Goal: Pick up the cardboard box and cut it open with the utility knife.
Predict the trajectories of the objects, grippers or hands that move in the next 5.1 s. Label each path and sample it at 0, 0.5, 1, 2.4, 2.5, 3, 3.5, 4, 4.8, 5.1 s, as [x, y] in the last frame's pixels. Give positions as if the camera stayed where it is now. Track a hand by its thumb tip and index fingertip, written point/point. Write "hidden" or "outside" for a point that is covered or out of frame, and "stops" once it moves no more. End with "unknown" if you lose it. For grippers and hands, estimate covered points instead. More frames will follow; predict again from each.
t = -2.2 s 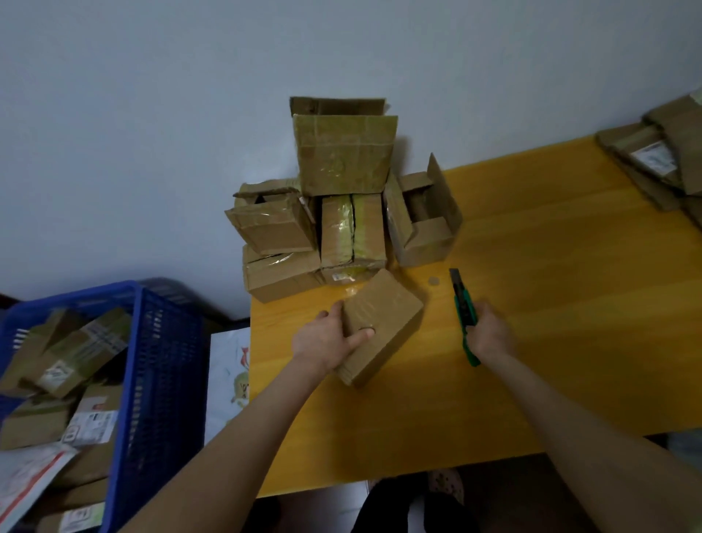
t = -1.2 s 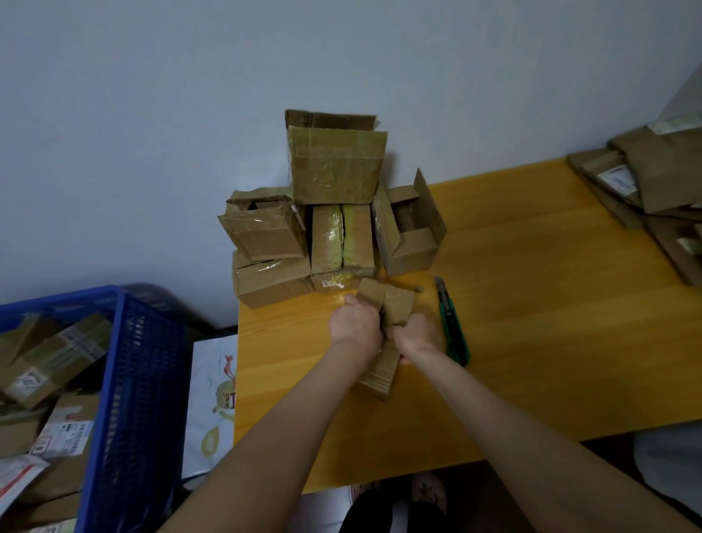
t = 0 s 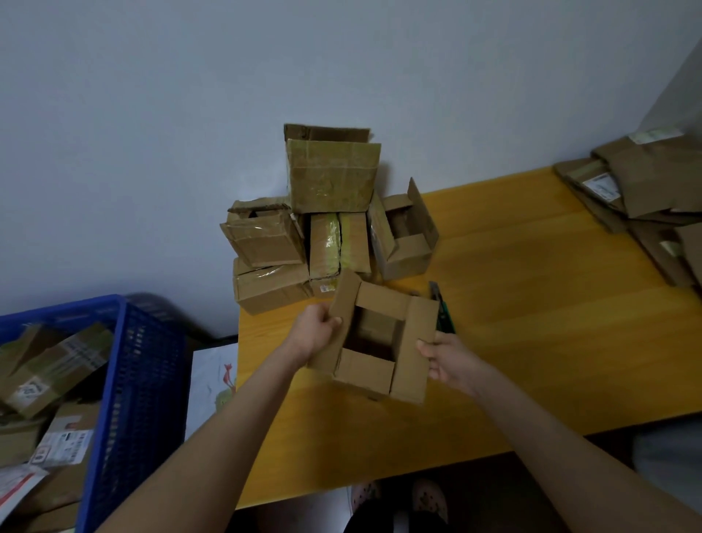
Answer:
small brown cardboard box with white label: [376, 339] [384, 356] [369, 325] [404, 314] [396, 315] [397, 297] [396, 305] [380, 299] stops
left hand: [339, 315]/[342, 311] [363, 309]/[367, 308] [351, 325]/[310, 305] [361, 316]/[319, 258] [367, 315]/[325, 257] [370, 343]/[344, 255] [370, 344]/[346, 256] [364, 304]/[335, 278] [316, 287]/[321, 295] [311, 296]/[308, 315]
right hand: [412, 347]/[408, 339] [404, 320]/[419, 285] [423, 299]/[419, 292] [429, 316]/[422, 296] [423, 329]/[418, 293] [449, 286]/[444, 290] [411, 312]/[430, 315] [440, 292]/[437, 312] [445, 277]/[443, 294] [472, 254]/[430, 292]

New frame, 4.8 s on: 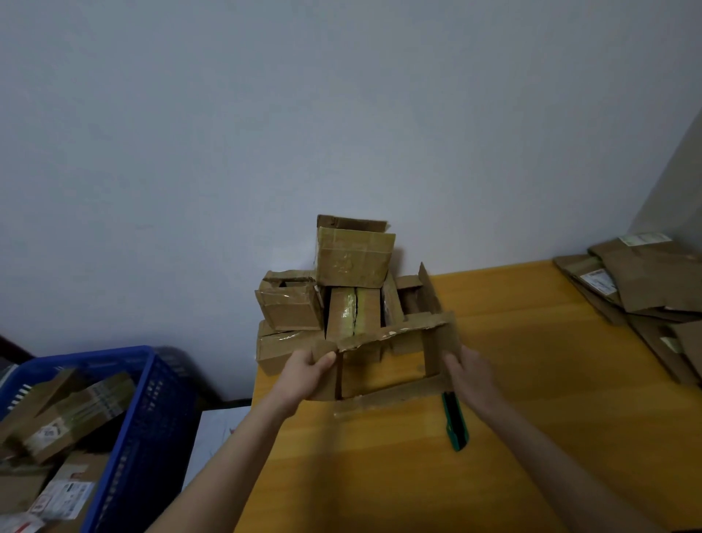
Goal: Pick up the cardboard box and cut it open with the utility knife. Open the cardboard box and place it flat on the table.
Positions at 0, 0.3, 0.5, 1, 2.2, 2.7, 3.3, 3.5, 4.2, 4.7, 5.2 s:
small brown cardboard box with white label: [388, 364] [389, 365] [414, 372] [383, 413] [362, 439] [361, 438] [356, 434] [359, 436] [596, 349] outside outside
left hand: [331, 351]/[335, 359] [326, 358]/[322, 376] [343, 384]/[354, 368] [339, 410]/[319, 405] [362, 425]/[349, 397] [356, 422]/[347, 394] [353, 422]/[345, 404] [354, 417]/[346, 397] [557, 339]/[536, 342] [693, 295]/[656, 273] [689, 295]/[653, 270]
right hand: [445, 352]/[443, 367] [468, 333]/[432, 364] [442, 349]/[429, 367] [423, 412]/[429, 404] [366, 416]/[375, 389] [366, 425]/[374, 398] [385, 428]/[404, 393] [398, 435]/[421, 418] [695, 338]/[694, 332] outside outside

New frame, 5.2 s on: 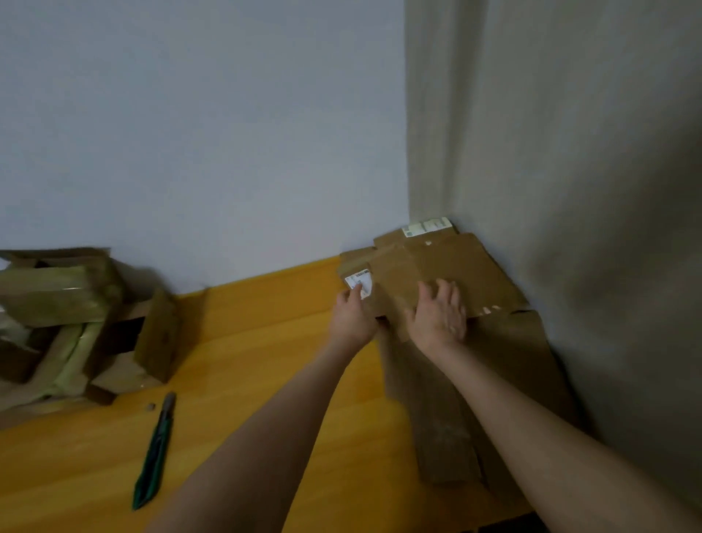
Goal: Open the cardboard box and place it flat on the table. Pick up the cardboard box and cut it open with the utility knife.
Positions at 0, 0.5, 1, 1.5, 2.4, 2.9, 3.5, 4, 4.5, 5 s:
small brown cardboard box with white label: [441, 279] [380, 286] stops
green utility knife: [155, 453] [155, 453] [155, 453] [155, 453] [155, 453] [155, 453] [153, 436] [145, 464] [79, 471] [71, 497]
cardboard box covered in yellowish tape: [60, 288] [60, 288] [60, 288] [63, 287] outside [24, 475] [41, 460] [61, 433] [53, 443] [57, 452]
left hand: [373, 315]/[355, 283] [177, 363]/[169, 328] [11, 401]/[10, 369] outside outside outside outside [0, 477]/[19, 404] outside outside/[7, 424]
right hand: [408, 304]/[422, 277] [212, 332]/[219, 300] [23, 388]/[40, 350] [33, 313]/[88, 277] outside outside/[26, 473] [103, 456]/[136, 442] [105, 468]/[129, 466] [40, 478]/[45, 484] [20, 498]/[53, 477]

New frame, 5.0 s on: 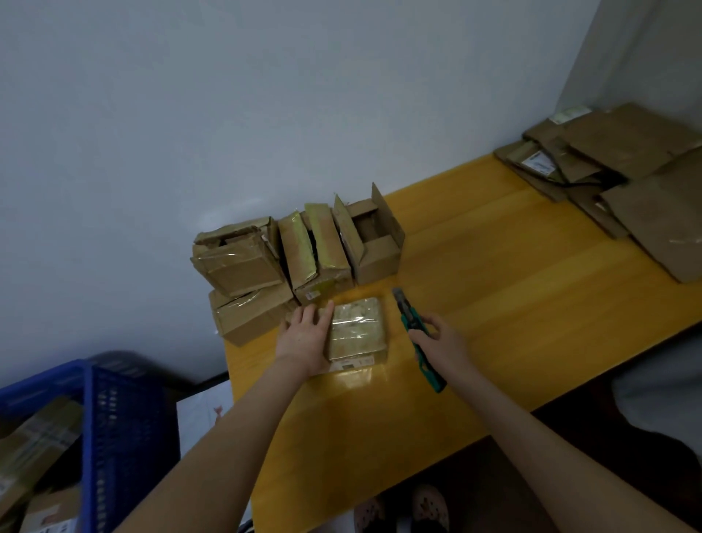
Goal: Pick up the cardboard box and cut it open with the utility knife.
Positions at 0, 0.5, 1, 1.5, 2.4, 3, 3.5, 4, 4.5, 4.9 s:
green utility knife: [419, 340] [421, 344] [418, 344] [412, 337] [423, 339] [367, 322] [357, 315] [364, 351] [362, 346] [362, 342]
cardboard box covered in yellowish tape: [338, 335] [342, 334] [341, 336] [342, 336] [342, 343] [338, 349] [341, 360] [345, 353] stops
left hand: [332, 363]/[330, 296] [327, 363]/[328, 296] [328, 362]/[328, 296] [332, 364]/[326, 297] [344, 367]/[326, 304] [319, 318]/[291, 311] [313, 331]/[299, 326] [317, 323]/[309, 316] [320, 319]/[310, 314] [324, 314]/[312, 307]
right hand: [411, 329]/[414, 319] [411, 339]/[408, 315] [410, 335]/[405, 312] [406, 334]/[406, 323] [408, 328]/[420, 330] [353, 313]/[363, 315] [344, 314]/[354, 313] [362, 358]/[352, 321] [385, 348]/[368, 343] [377, 353]/[375, 358]

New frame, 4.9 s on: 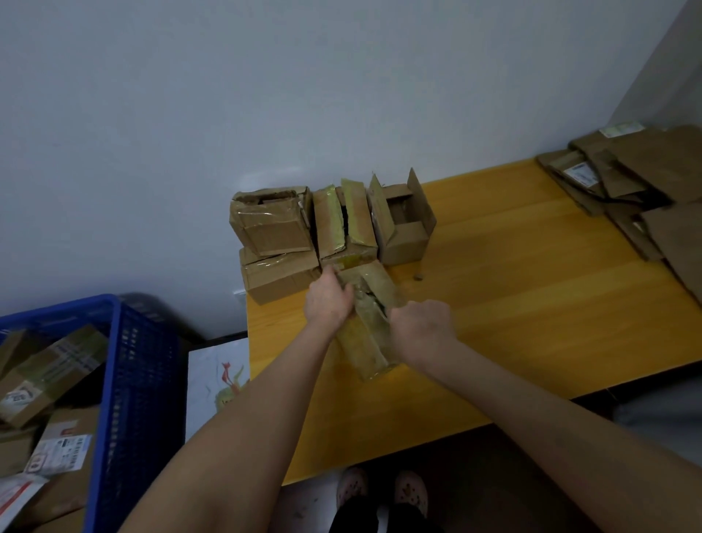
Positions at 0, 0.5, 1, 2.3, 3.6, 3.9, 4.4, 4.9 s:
green utility knife: [384, 312] [427, 340] [418, 311] [468, 308] [444, 282] [449, 298] stops
cardboard box covered in yellowish tape: [367, 320] [354, 318] [336, 305] [354, 315] [367, 332] [377, 334] [372, 332] [385, 310]
left hand: [348, 283]/[337, 275] [316, 295]/[307, 295] [292, 303]/[286, 308] [378, 337]/[369, 275] [370, 321]/[342, 286] [377, 323]/[352, 285] [356, 310]/[352, 307] [366, 291]/[365, 294]
right hand: [397, 324]/[394, 329] [420, 346]/[408, 327] [414, 323]/[413, 308] [433, 326]/[431, 306] [424, 299]/[446, 294] [381, 320]/[389, 325] [393, 324]/[396, 330] [384, 314]/[426, 309]

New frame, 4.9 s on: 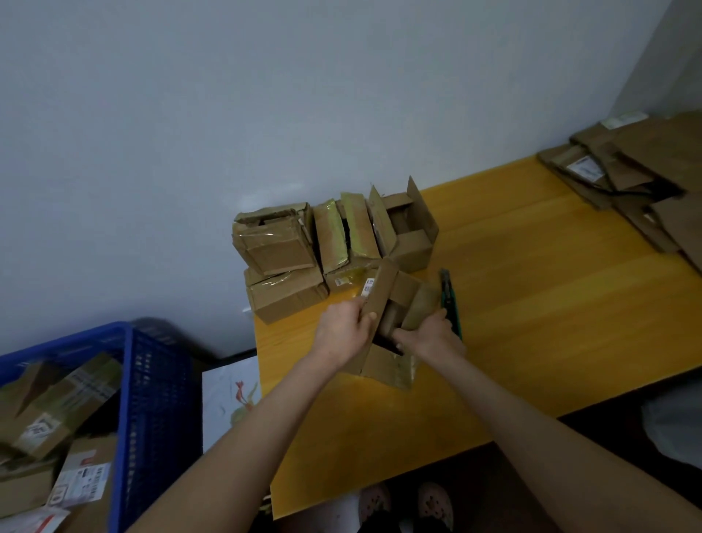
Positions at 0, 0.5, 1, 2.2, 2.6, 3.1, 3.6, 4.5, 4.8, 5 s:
cardboard box covered in yellowish tape: [392, 324] [385, 327] [386, 323] [369, 312] [369, 272] [388, 260] [425, 270] [401, 273] [404, 265] [394, 255]
left hand: [370, 307]/[370, 310] [360, 314]/[358, 324] [370, 304]/[365, 307] [346, 285]/[344, 277] [360, 275]/[308, 262] [305, 262]/[318, 262] [334, 308]/[338, 252] [370, 326]/[352, 223] [361, 328]/[339, 220] [358, 269]/[326, 230]
right hand: [391, 328]/[434, 319] [422, 322]/[426, 320] [425, 297]/[436, 307] [410, 289]/[422, 311] [425, 266]/[425, 287] [483, 255]/[457, 270] [464, 271]/[447, 265] [433, 267]/[435, 270] [456, 251]/[451, 258] [457, 241]/[453, 261]

